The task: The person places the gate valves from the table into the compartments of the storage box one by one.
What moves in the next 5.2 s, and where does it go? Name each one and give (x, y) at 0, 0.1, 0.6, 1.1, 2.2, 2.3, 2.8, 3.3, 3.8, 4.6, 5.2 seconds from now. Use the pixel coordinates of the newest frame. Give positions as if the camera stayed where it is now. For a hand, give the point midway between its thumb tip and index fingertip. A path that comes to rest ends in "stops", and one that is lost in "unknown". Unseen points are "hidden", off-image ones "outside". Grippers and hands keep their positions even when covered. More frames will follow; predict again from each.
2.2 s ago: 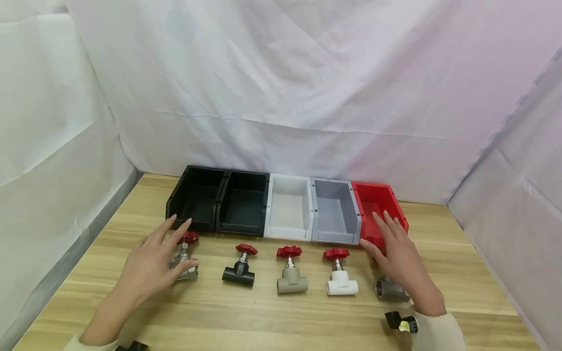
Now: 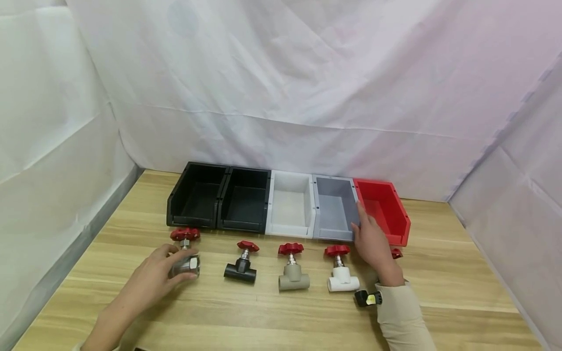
silver metal gate valve with red handwheel: (185, 253) (185, 253) (185, 253) (185, 253) (185, 253) (185, 253) (185, 253) (186, 251) (187, 250) (187, 252) (190, 236)
left hand: (195, 265) (194, 267) (193, 267) (193, 267) (194, 267) (194, 267) (196, 267) (195, 268) (193, 266) (191, 271) (194, 253)

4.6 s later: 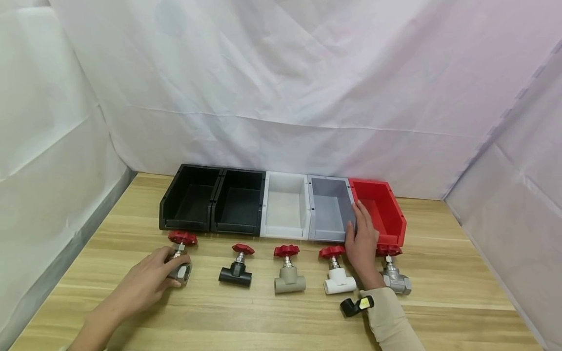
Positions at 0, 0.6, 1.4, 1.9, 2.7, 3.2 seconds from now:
silver metal gate valve with red handwheel: (180, 256) (183, 240) (184, 216) (189, 203) (195, 195) hidden
left hand: (185, 275) (187, 257) (189, 233) (193, 217) (199, 207) unknown

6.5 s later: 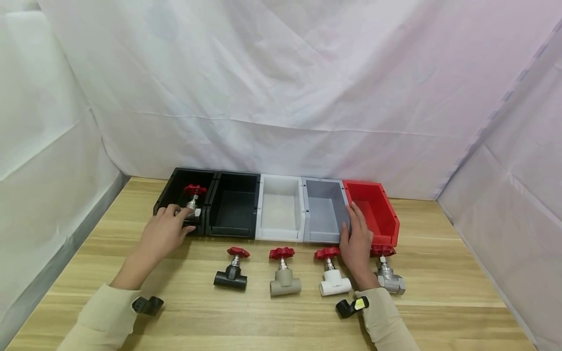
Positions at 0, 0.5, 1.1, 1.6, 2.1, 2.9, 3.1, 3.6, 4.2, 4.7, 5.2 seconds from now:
left hand: (191, 219) (203, 230) (226, 250) (236, 263) (239, 271) (240, 283) stops

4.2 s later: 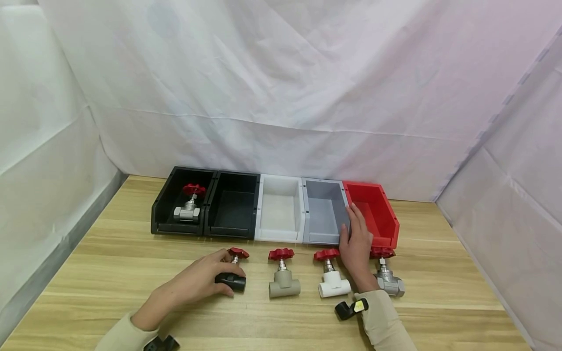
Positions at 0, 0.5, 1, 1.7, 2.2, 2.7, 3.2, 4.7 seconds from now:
black gate valve with red handwheel: (233, 271) (233, 270) (233, 269) (234, 269) (233, 267) (233, 262) (232, 245) (234, 206)
left hand: (239, 288) (240, 286) (240, 286) (241, 285) (240, 283) (240, 276) (238, 258) (243, 217)

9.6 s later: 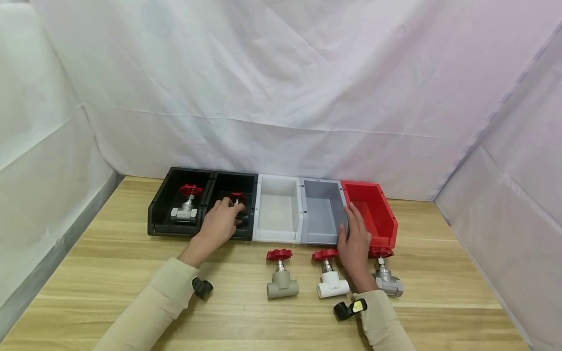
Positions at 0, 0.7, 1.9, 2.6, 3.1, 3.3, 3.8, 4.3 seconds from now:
left hand: (238, 216) (246, 225) (263, 243) (272, 253) (280, 263) (285, 269) (288, 276) (291, 287)

